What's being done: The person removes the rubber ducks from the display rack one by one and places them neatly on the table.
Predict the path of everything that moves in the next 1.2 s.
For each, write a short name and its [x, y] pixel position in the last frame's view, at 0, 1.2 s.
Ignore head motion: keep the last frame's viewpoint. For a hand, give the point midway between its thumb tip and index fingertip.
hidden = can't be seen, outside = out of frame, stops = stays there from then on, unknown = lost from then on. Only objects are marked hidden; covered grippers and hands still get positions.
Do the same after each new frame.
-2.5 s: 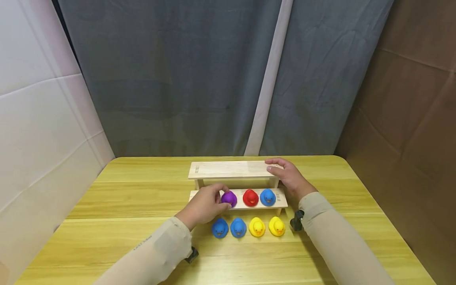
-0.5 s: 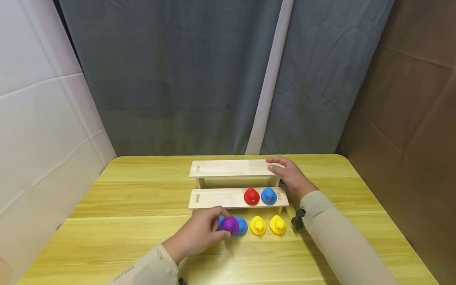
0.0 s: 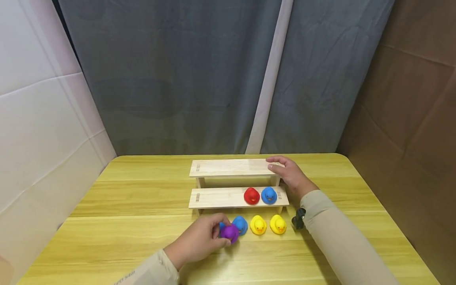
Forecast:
purple rubber duck: [229, 234] [229, 246]
left hand: [221, 236] [221, 247]

